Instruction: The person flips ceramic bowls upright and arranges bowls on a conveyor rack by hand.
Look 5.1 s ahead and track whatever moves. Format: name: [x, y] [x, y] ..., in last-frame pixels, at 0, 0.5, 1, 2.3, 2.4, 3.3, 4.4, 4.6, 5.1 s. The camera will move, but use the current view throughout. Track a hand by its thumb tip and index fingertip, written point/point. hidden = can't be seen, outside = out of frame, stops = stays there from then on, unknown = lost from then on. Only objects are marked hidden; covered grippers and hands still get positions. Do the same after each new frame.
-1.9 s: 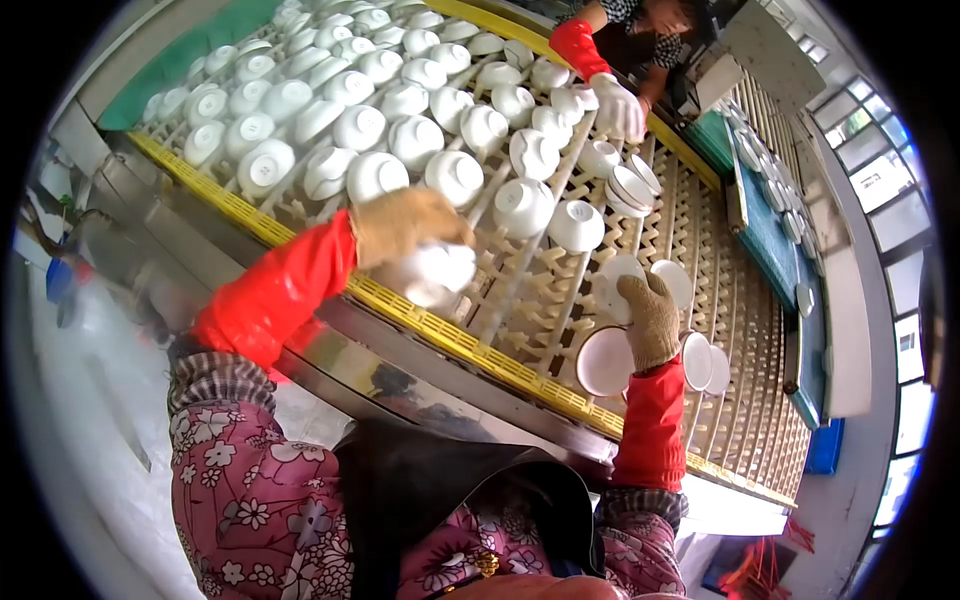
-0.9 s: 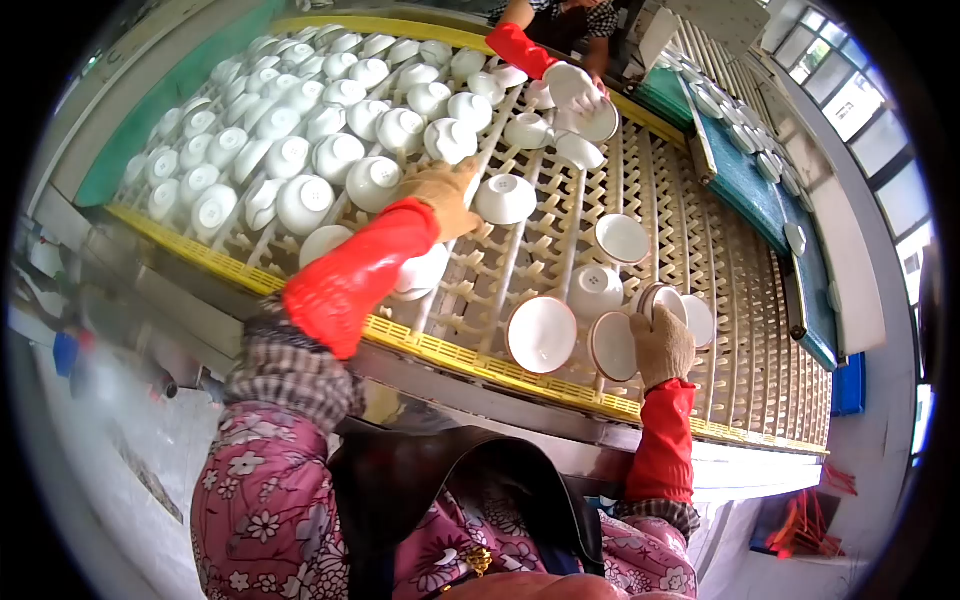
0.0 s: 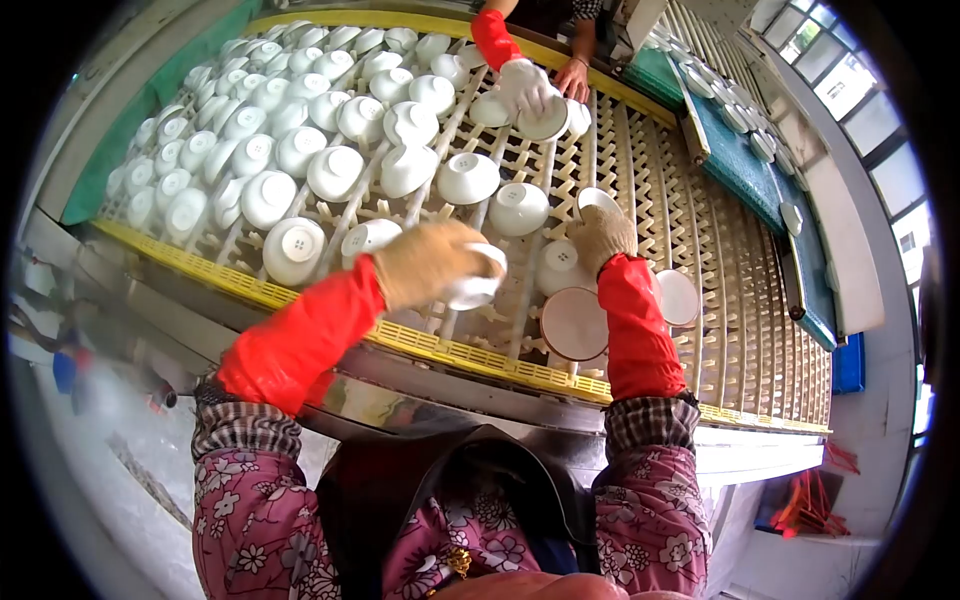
white ceramic bowl: [474, 276] [512, 260] [512, 260] [512, 260] [512, 260] [512, 260] hidden hidden hidden
white ceramic bowl: [576, 322] [576, 322] [585, 310] [534, 332] [534, 332] [534, 332] hidden hidden hidden
white ceramic bowl: [597, 207] [617, 244] [637, 288] [643, 269] [641, 252] [594, 212] hidden hidden hidden
white ceramic bowl: [675, 297] [675, 297] [675, 297] [684, 291] [686, 291] [637, 238] hidden hidden hidden
white ceramic bowl: hidden hidden hidden hidden hidden hidden [790, 329] [790, 329] [758, 306]
left hand: [481, 295]/[485, 268] [463, 231]/[458, 190] [564, 348]/[562, 329] [616, 291]/[615, 277] [621, 257]/[633, 242] [586, 346]/[592, 307] [607, 296]/[602, 297] [650, 312]/[650, 296] [697, 377]/[715, 346]
right hand: [572, 224]/[583, 218] [597, 242]/[592, 220] [632, 303]/[648, 270] [667, 313]/[677, 311] [676, 307]/[681, 307] [706, 342]/[701, 335] [730, 374]/[726, 355] [773, 358]/[770, 347] [763, 295]/[758, 294]

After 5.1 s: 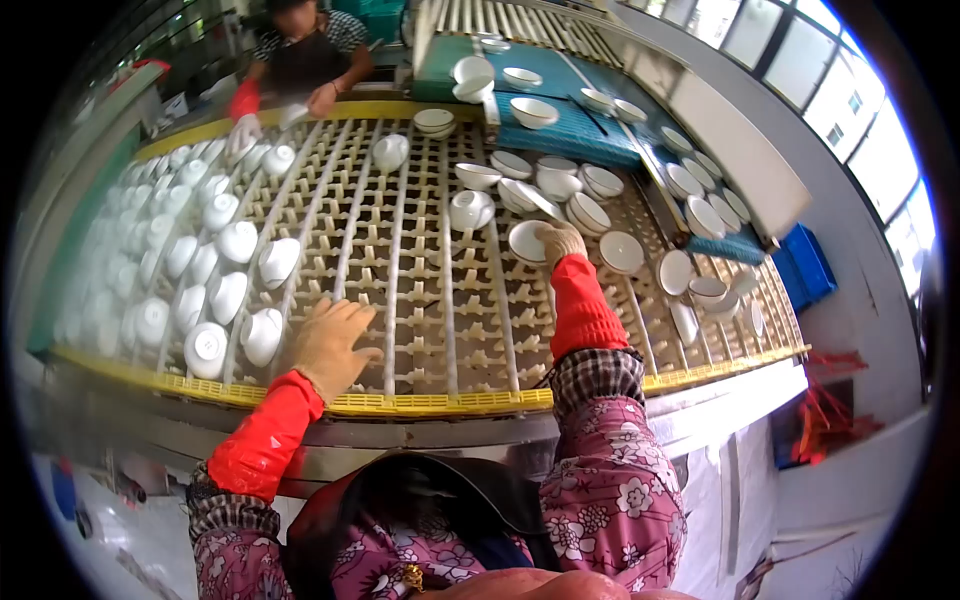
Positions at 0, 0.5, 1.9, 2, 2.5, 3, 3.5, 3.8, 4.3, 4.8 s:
white ceramic bowl: [531, 240] [424, 346] [301, 325] [301, 325] [301, 325] [301, 325] hidden hidden hidden hidden
white ceramic bowl: hidden hidden [499, 219] [499, 219] [509, 216] [440, 260] [354, 259] stops
white ceramic bowl: hidden hidden [619, 251] [619, 251] [619, 251] [574, 258] [430, 233] [416, 250] stops
white ceramic bowl: hidden hidden hidden hidden hidden hidden [578, 272] [582, 270] [482, 275] [467, 284]
left hand: [374, 356]/[372, 312] [392, 353]/[405, 327] [340, 299]/[321, 279] [386, 298]/[363, 266] [526, 257]/[509, 239] [452, 232]/[444, 230] [344, 234]/[322, 222] [338, 263]/[312, 227] [388, 284]/[362, 247] [608, 313]/[605, 271]
right hand: [536, 224]/[539, 228] [475, 200]/[487, 179] [418, 222]/[420, 208] [483, 220]/[488, 197] [571, 230]/[584, 229] [569, 266]/[582, 276] [461, 235]/[461, 234] [560, 294]/[567, 273] [546, 264]/[543, 246] [646, 306]/[655, 284]

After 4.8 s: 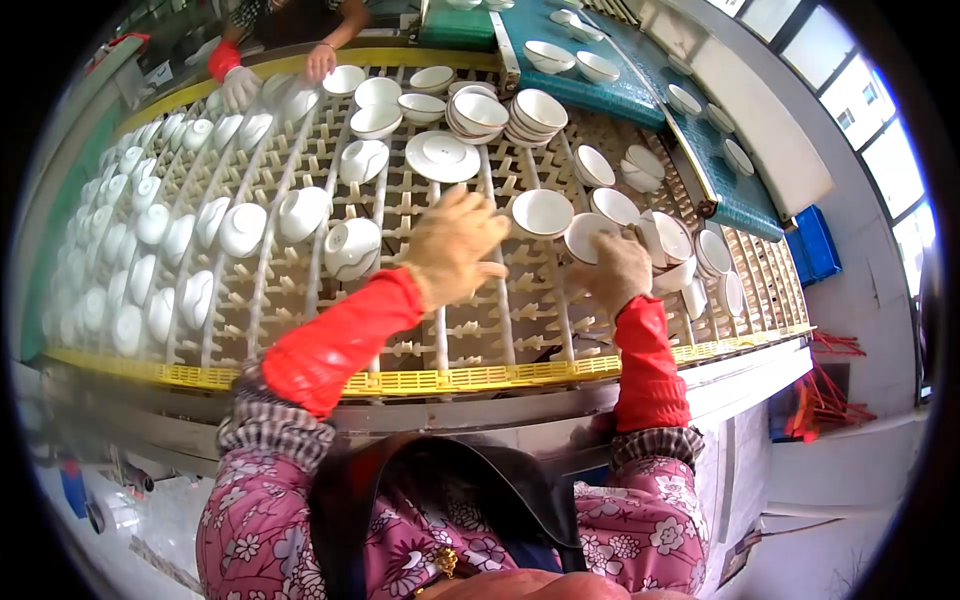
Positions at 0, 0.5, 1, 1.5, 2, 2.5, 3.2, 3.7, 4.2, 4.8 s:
white ceramic bowl: [542, 213] [537, 195] [531, 210] [237, 309] [238, 311] [240, 313] [240, 313] hidden hidden hidden
white ceramic bowl: [591, 237] [558, 240] [553, 252] [453, 258] [283, 277] [283, 277] [283, 277] hidden hidden hidden
white ceramic bowl: hidden [569, 173] [569, 173] [569, 173] [569, 173] [569, 173] [573, 213] [501, 203] [489, 212] [474, 222]
white ceramic bowl: hidden hidden [658, 239] [658, 239] [658, 239] [658, 239] [658, 239] [658, 239] [653, 241] [637, 277]
left hand: [506, 278]/[502, 225] [541, 227]/[535, 209] [531, 234]/[522, 224] [226, 279]/[215, 283] [245, 274]/[219, 262] [498, 169]/[481, 134] [418, 194]/[408, 196] [393, 198]/[379, 187] [554, 268]/[550, 216] [627, 317]/[650, 278]
right hand: [576, 269]/[592, 241] [547, 268]/[562, 273] [549, 279]/[557, 280] [465, 270]/[451, 257] [491, 241]/[493, 211] [567, 213]/[584, 175] [571, 220]/[568, 224] [518, 219]/[506, 216] [663, 240]/[667, 224] [655, 241]/[649, 216]

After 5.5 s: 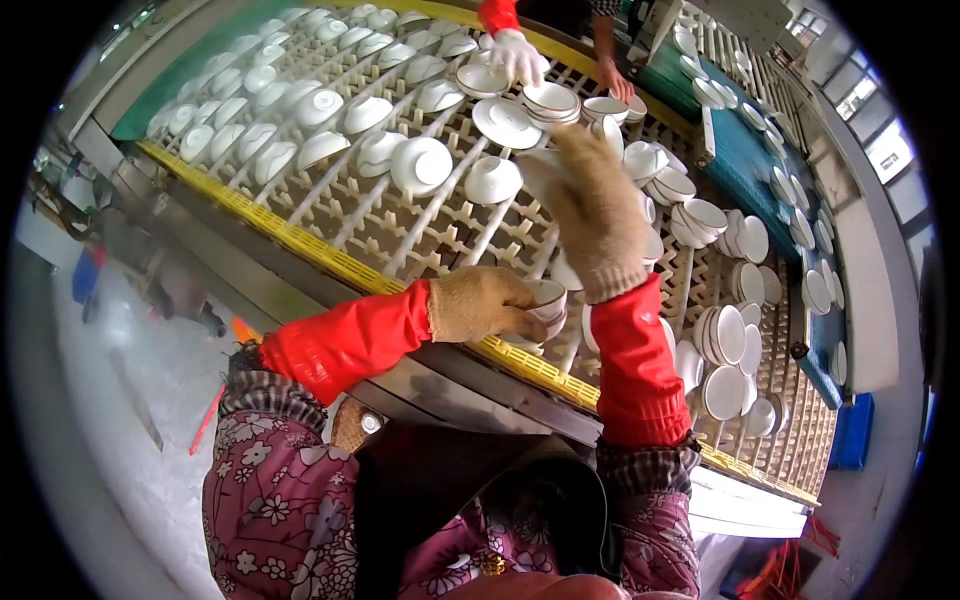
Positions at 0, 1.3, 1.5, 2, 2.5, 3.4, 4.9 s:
white ceramic bowl: [543, 307] [570, 322] [478, 242] [433, 236] stops
white ceramic saucer: [506, 123] [506, 123] [506, 123] [506, 123] [506, 123] [443, 39] [406, 70]
left hand: [519, 326]/[546, 334] [563, 360]/[566, 340] [467, 222]/[493, 192] [387, 182]/[375, 162] [472, 160]/[472, 129] [440, 52]/[434, 44] [570, 306]/[572, 248]
right hand: [549, 179]/[557, 130] [632, 342]/[660, 301] [632, 348]/[657, 312] [567, 157]/[585, 111] [588, 239]/[612, 216] [588, 330]/[611, 263] [622, 235]/[630, 219]

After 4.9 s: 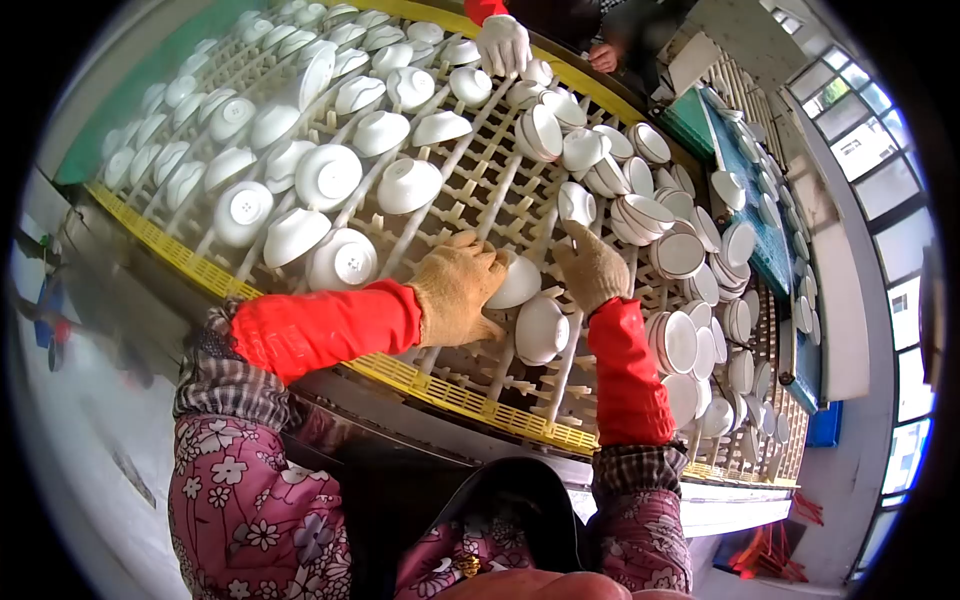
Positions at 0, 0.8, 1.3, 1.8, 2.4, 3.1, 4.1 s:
white ceramic bowl: hidden hidden [647, 215] [462, 214] [448, 225] stops
white ceramic bowl: [675, 342] [669, 341] [673, 342] [655, 285] [539, 222] [539, 222] hidden
white ceramic bowl: hidden hidden hidden hidden [675, 348] [672, 368] [636, 294]
white ceramic bowl: hidden hidden hidden [656, 240] [646, 239] [613, 235] [623, 251]
left hand: [498, 332]/[497, 266] [582, 288]/[581, 245] [653, 248]/[638, 230] [482, 206]/[472, 169] [620, 269]/[623, 236] [624, 272]/[592, 255] [612, 280]/[597, 257]
right hand: [557, 244]/[567, 224] [661, 333]/[677, 315] [661, 360]/[665, 373] [658, 294]/[666, 273] [648, 387]/[657, 368] [650, 388]/[653, 383] [649, 343]/[654, 332]

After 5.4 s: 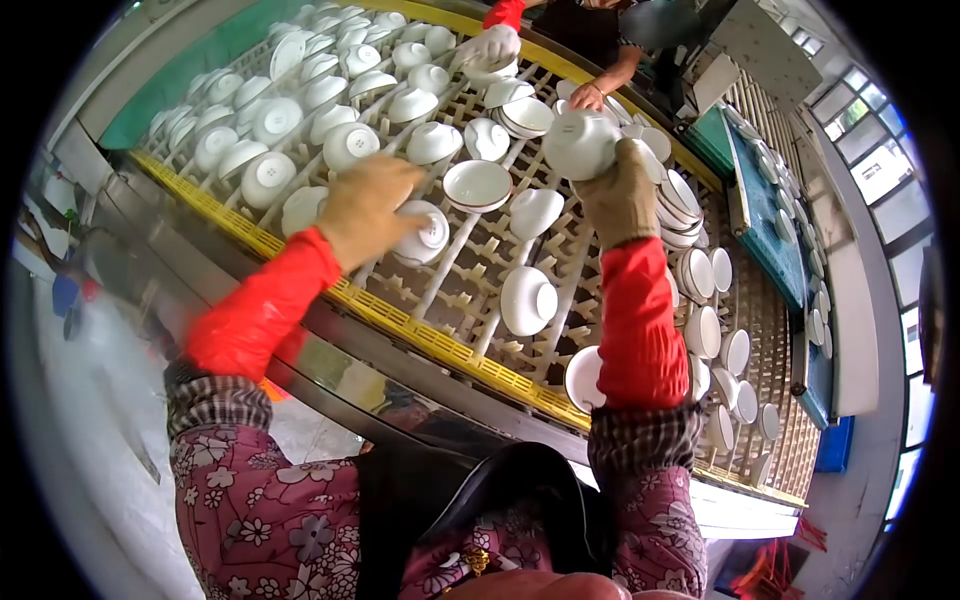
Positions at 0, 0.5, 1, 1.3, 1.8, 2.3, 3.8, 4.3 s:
white ceramic bowl: [581, 144] [541, 175] [541, 175] [541, 175] hidden hidden hidden hidden
white ceramic bowl: hidden [637, 282] [605, 263] [510, 264] [510, 264] [510, 264] hidden hidden
white ceramic bowl: hidden [626, 259] [626, 259] [626, 259] [636, 276] [614, 279] stops
left hand: [418, 214]/[413, 177] [483, 210]/[488, 194] [479, 136]/[453, 137] [501, 163]/[469, 138] [540, 176]/[538, 164] [538, 247]/[536, 210] [558, 370]/[592, 342] [586, 385]/[595, 377]
right hand: [589, 164]/[605, 151] [609, 290]/[630, 270] [612, 273]/[610, 249] [593, 261]/[580, 245] [619, 296]/[622, 296] [648, 300]/[656, 281] [714, 276]/[702, 259] [668, 379]/[684, 349]

